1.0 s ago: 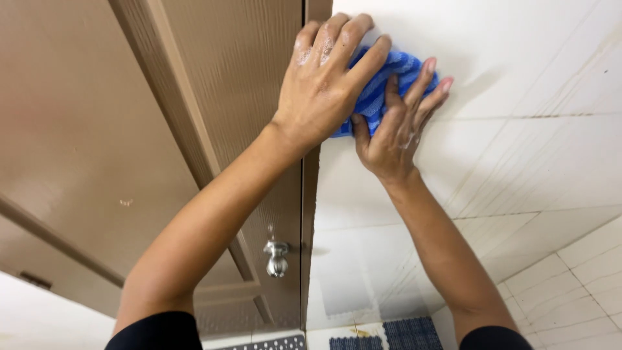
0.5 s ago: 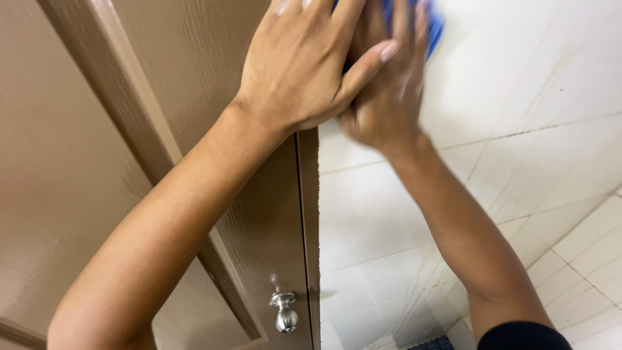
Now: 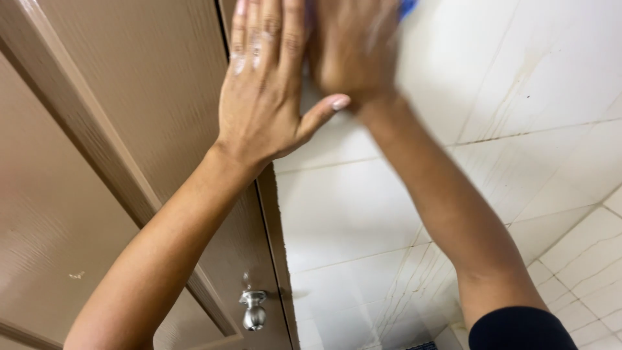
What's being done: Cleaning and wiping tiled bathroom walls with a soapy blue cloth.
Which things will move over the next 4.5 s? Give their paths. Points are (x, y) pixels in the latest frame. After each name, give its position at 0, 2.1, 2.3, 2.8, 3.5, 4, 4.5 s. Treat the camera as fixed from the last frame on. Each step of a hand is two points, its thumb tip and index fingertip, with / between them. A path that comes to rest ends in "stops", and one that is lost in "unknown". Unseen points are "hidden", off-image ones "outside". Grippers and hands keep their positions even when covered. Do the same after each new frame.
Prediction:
blue striped cloth: (403, 7) (325, 24) (353, 112) (432, 11) (397, 70) hidden hidden
left hand: (345, 98)/outside (355, 40)/(335, 11) (351, 139)/(351, 107) (413, 60)/(433, 4) (391, 111)/(376, 71) (334, 132)/(287, 91) (319, 179)/(278, 160)
right hand: (308, 17)/outside (390, 287)/(383, 291) (371, 298)/(364, 299) (342, 290)/(337, 290) (387, 165)/(416, 117) unknown

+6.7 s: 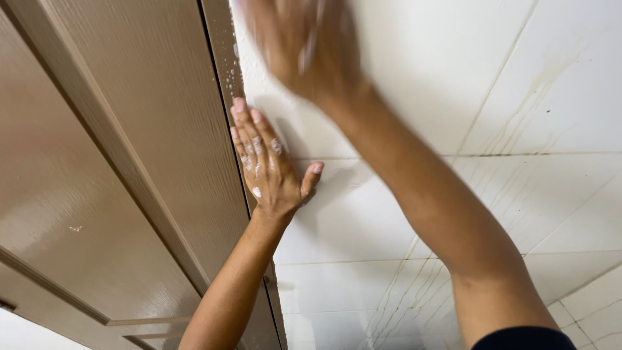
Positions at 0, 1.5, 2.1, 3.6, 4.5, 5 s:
blue striped cloth: hidden hidden hidden (295, 2) (390, 22) (451, 35)
left hand: (318, 160)/(255, 112) (301, 155)/(290, 125) (316, 155)/(301, 120) (273, 13)/outside outside (353, 77)/(341, 41)

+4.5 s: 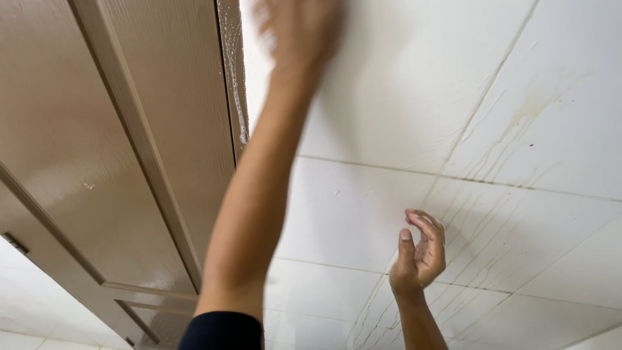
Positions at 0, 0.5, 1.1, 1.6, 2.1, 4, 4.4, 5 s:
blue striped cloth: (445, 48) (504, 73) (228, 70) (358, 123) (342, 116) (363, 137) (457, 75) (297, 119)
left hand: (356, 9)/outside (396, 93)/(393, 57) (300, 196)/(262, 166) (299, 256)/(274, 228) (289, 236)/(284, 210) (336, 211)/(330, 190) (315, 215)/(308, 194) (316, 212)/(307, 190)
right hand: (407, 228)/(413, 218) (427, 48)/(433, 65) (256, 140)/(246, 115) (323, 144)/(339, 110) (312, 143)/(316, 108) (348, 142)/(350, 108) (430, 85)/(454, 55) (287, 129)/(280, 101)

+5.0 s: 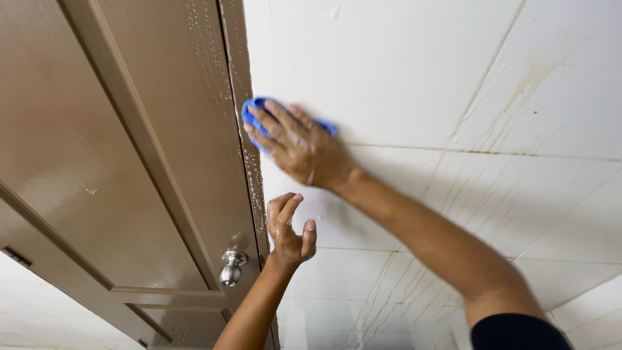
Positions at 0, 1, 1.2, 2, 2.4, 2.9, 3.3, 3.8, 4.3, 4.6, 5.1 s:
blue striped cloth: (275, 123) outside (259, 22) (322, 133) (341, 166) (239, 266) (257, 233) (277, 251) (348, 137) (426, 137) (433, 46)
left hand: (311, 217)/(297, 196) (308, 207)/(300, 184) (301, 211)/(292, 189) (324, 249)/(318, 227) (308, 265)/(301, 241) (201, 307)/(199, 281) (196, 305)/(196, 284) (282, 278)/(276, 247) (373, 166)/(353, 126) (409, 165)/(400, 135) (372, 231)/(364, 207)
right hand: (266, 136)/(254, 108) outside outside/(372, 3) unknown

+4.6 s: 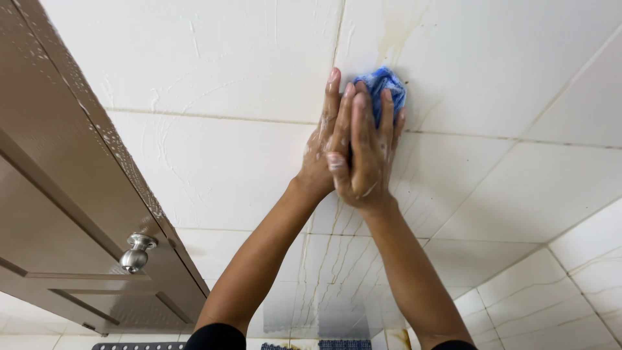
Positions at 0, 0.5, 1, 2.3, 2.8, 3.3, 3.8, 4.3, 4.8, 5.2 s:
blue striped cloth: (379, 92) outside (320, 247) hidden (333, 54) outside outside outside outside (466, 1)
left hand: (360, 125)/(350, 88) (325, 190)/(317, 165) (342, 165)/(350, 164) (315, 150)/(307, 126) (355, 119)/(332, 54) outside outside (529, 0)/outside (367, 105)/(344, 44) (334, 171)/(326, 133)
right hand: (336, 151)/(358, 99) outside (323, 251)/(321, 231) outside (360, 36)/(339, 28) (434, 94)/(415, 75) (451, 201)/(441, 196) (495, 54)/(565, 9) unknown

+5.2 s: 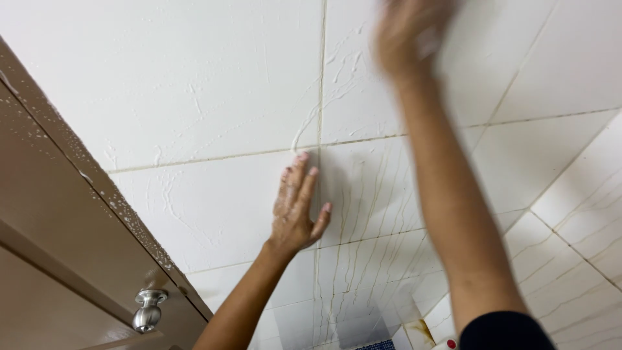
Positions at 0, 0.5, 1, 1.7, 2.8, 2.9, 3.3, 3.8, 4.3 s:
blue striped cloth: (404, 20) (367, 39) (343, 69) (325, 106) outside outside outside outside (501, 10)
left hand: (324, 201)/(307, 168) (319, 220)/(309, 191) (303, 218)/(293, 193) (272, 220)/(270, 209) (311, 211)/(312, 207) (314, 206)/(315, 202) (314, 212)/(315, 205) (312, 216)/(313, 209) (288, 228)/(289, 222)
right hand: (403, 18)/(410, 2) (372, 67)/(386, 35) (328, 101)/(341, 64) (306, 134)/(302, 99) (429, 44)/outside unknown

